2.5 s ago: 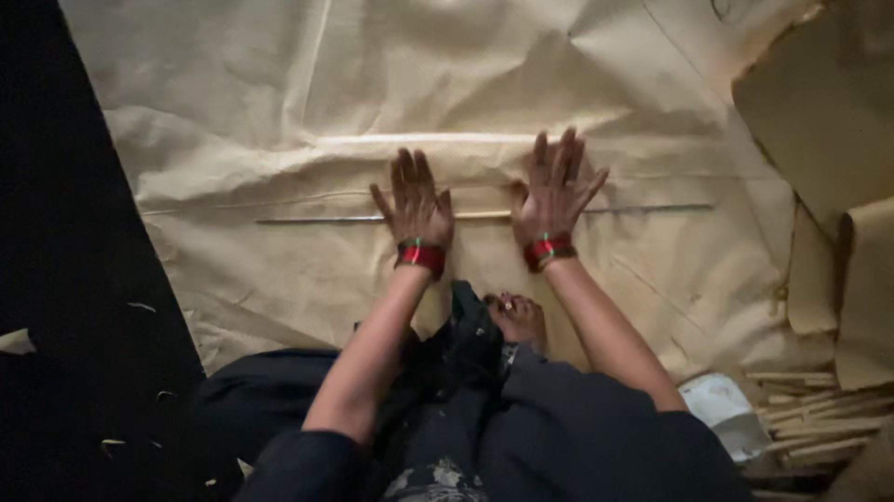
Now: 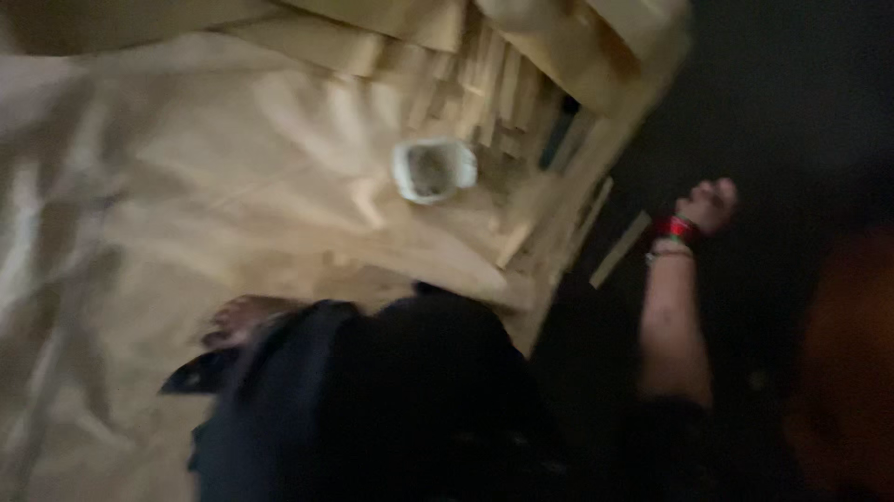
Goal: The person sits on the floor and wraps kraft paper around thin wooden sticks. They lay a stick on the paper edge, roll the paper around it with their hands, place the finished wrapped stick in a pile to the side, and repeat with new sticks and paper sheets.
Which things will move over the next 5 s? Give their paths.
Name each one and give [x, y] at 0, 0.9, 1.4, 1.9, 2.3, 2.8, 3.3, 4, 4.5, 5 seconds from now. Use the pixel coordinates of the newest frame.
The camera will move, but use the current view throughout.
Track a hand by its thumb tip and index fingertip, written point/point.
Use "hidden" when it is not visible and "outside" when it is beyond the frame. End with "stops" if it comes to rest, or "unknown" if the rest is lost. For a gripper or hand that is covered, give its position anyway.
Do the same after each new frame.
thin metal rod: hidden [207, 330] [198, 331] [189, 331] [201, 358] [224, 340] [218, 330] [204, 353] [279, 395] outside
bunch of kraft paper offcuts: [517, 28] outside outside outside outside stops
right hand: [709, 176]/[710, 173] [235, 66]/[210, 22] outside outside [307, 89]/[311, 75] [262, 57]/[271, 50] outside outside outside [254, 383]/[212, 380]

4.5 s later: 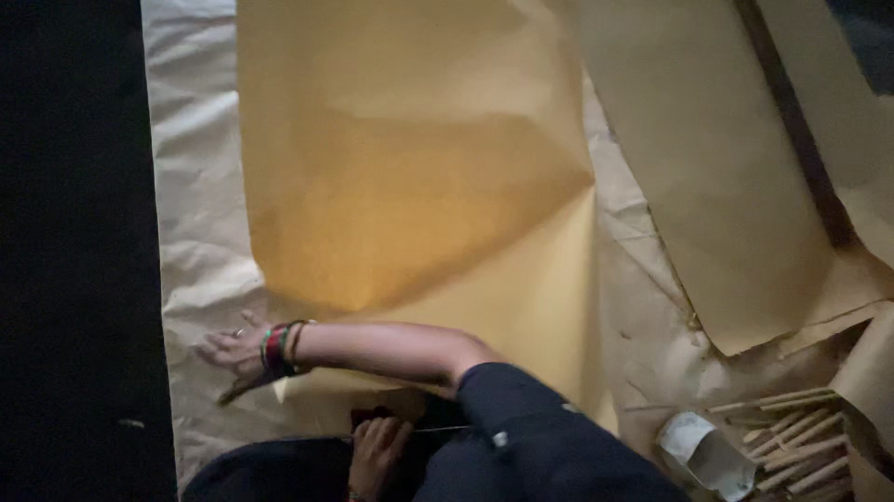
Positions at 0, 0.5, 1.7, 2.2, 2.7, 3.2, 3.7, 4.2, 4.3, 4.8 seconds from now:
thin metal rod: [426, 430] [314, 447] [424, 208] [424, 213] [424, 217] [425, 221] [430, 338] [434, 329] [433, 328] [425, 334]
large kraft paper sheet: [419, 195] [416, 231] [423, 235] [431, 147] [435, 152] [421, 125] [412, 205] [414, 195] [413, 193] [414, 234]
left hand: [399, 439]/[404, 421] [233, 448]/[252, 426] [317, 348]/[334, 356] unknown
right hand: [217, 400]/[196, 347] [521, 441]/[497, 405] [624, 230]/[611, 212] [477, 276]/[481, 235] [483, 267]/[487, 230] [513, 224]/[504, 209] [510, 333]/[521, 295] [506, 308]/[520, 276] [490, 314]/[494, 285] [484, 324]/[494, 318]

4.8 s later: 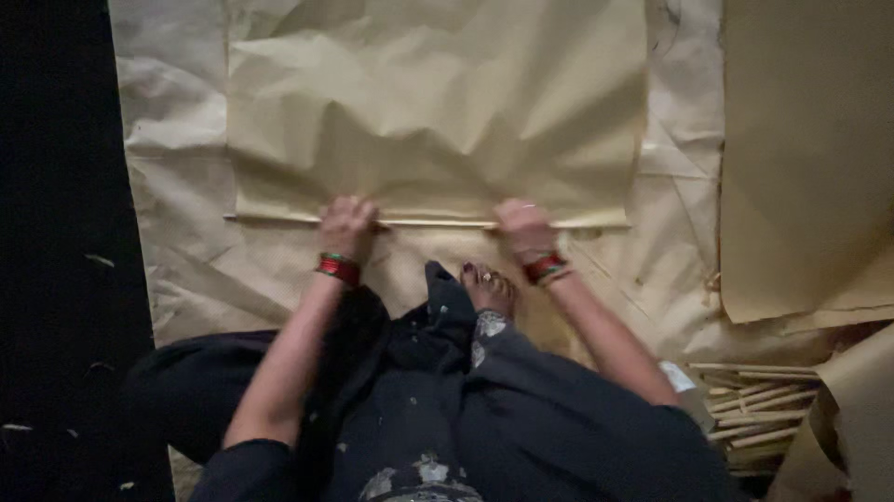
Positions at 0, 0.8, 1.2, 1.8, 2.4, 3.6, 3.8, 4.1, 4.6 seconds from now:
thin metal rod: [429, 223] [421, 225] [439, 216] [428, 226] [417, 229] [432, 206] [435, 202] [442, 199] [439, 225]
large kraft paper sheet: [436, 105] [431, 106] [469, 83] [453, 113] [431, 129] [454, 127] [455, 135] [454, 119] [444, 143]
left hand: [376, 219]/[367, 211] [325, 222]/[314, 221] [353, 209]/[332, 201] [381, 220]/[373, 211] [330, 226]/[318, 221] [358, 194]/[312, 169] [387, 186]/[361, 166] [427, 206]/[426, 196] [434, 241]/[427, 232]
right hand: [491, 225]/[503, 221] [562, 231]/[584, 227] [580, 216]/[593, 213] [423, 230]/[417, 219] [556, 235]/[573, 225] [519, 192]/[580, 175] [524, 176]/[582, 162] [492, 187]/[539, 156] [467, 207]/[501, 171]

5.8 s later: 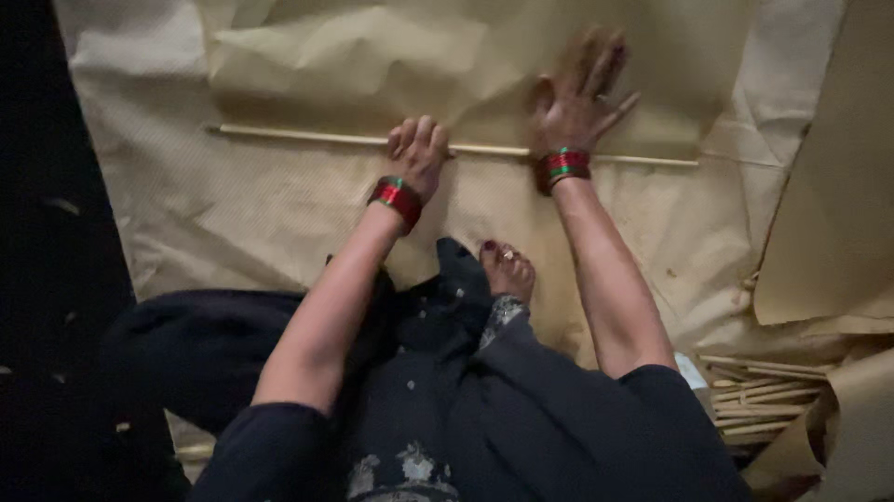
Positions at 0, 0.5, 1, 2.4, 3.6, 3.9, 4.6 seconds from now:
thin metal rod: [454, 148] [446, 190] [447, 215] [465, 169] [444, 158] [461, 206] [469, 190]
large kraft paper sheet: [472, 70] [461, 84] [471, 96] [471, 87] [451, 101] [474, 164] [473, 167]
left hand: [448, 154]/[442, 142] [436, 193]/[429, 186] [443, 203]/[441, 193] [440, 167]/[435, 148] [429, 154]/[430, 134] [448, 205]/[445, 193] [437, 178]/[436, 151]
right hand: [542, 84]/[592, 43] [545, 155]/[593, 121] [525, 201]/[565, 160] [547, 125]/[591, 71] [477, 106]/[519, 57] [476, 180]/[508, 144] [458, 155]/[488, 114]

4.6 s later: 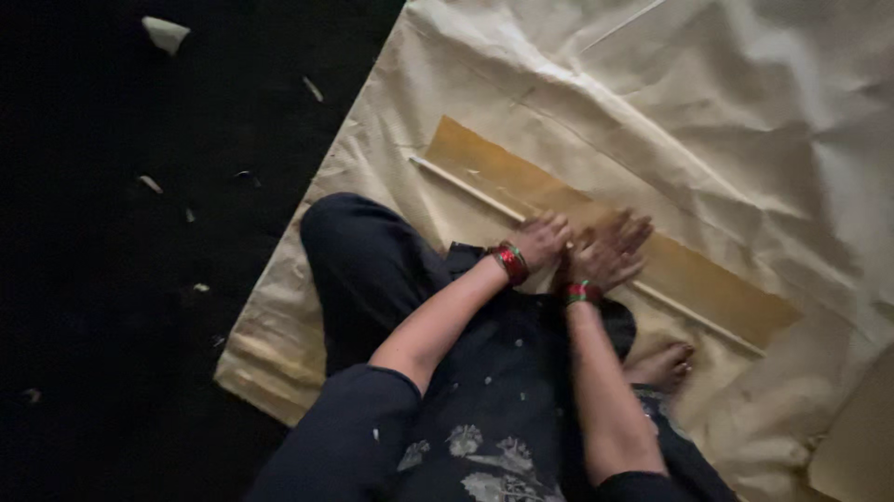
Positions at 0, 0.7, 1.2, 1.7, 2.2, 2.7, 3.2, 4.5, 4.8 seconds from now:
thin metal rod: [584, 254] [561, 249] [571, 229] [613, 185] [558, 196] [512, 190] [494, 215] [588, 198] [611, 167]
large kraft paper sheet: [598, 237] [574, 233] [574, 226] [613, 185] [558, 196] [512, 190] [494, 215] [588, 198] [611, 167]
left hand: [562, 231]/[574, 210] [469, 168]/[409, 154] [568, 168]/[560, 125] [625, 154]/[621, 112] [553, 196]/[550, 181] [498, 198]/[494, 183] [478, 210]/[475, 198] [578, 148]/[585, 103] [607, 111]/[609, 56]
right hand: [588, 222]/[634, 202] [575, 223]/[623, 203] [605, 218]/[655, 202] [668, 172]/[724, 160] [671, 215]/[724, 206] [679, 194]/[732, 189] [634, 260]/[685, 252] [602, 159]/[654, 138] [614, 130]/[672, 101]

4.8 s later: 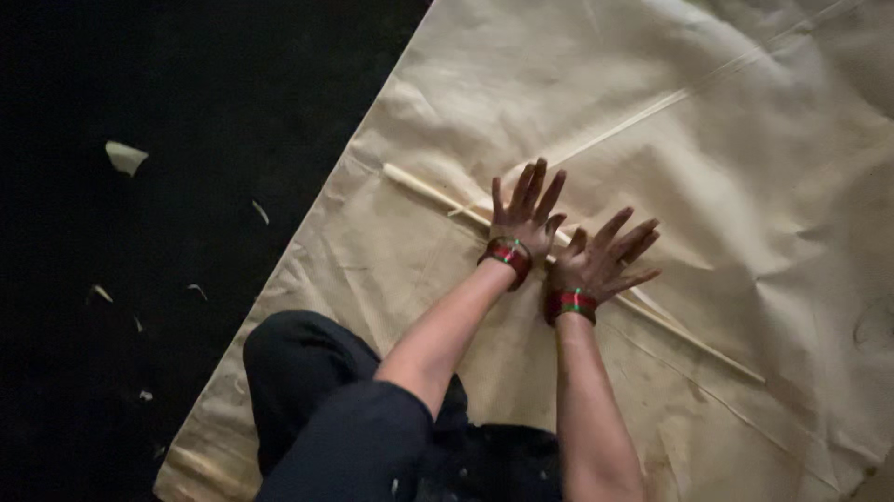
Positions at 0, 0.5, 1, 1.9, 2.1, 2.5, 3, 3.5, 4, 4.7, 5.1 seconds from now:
thin metal rod: [573, 271] [598, 241] [539, 364] [594, 277] [610, 262] [553, 291] [504, 286] [524, 291] [528, 298] [523, 292] [520, 318]
large kraft paper sheet: [573, 271] [598, 241] [539, 364] [594, 277] [610, 262] [553, 291] [504, 286] [524, 291] [528, 298] [522, 289] [520, 314]
left hand: [569, 215]/[567, 167] [575, 225]/[568, 192] [513, 327]/[513, 309] [569, 187]/[560, 140] [561, 229]/[557, 197] [509, 263]/[503, 243] [462, 270]/[451, 251] [479, 261]/[475, 253] [476, 265]/[481, 265] [476, 258]/[485, 260] [491, 291]/[495, 283]
right hand: [577, 233]/[630, 213] [616, 180]/[671, 164] [527, 320]/[575, 312] [590, 227]/[648, 216] [632, 189]/[693, 178] [633, 261]/[695, 262] [659, 296]/[718, 299] [650, 294]/[710, 295] [621, 291]/[679, 286] [565, 319]/[562, 319] [549, 331]/[549, 333]

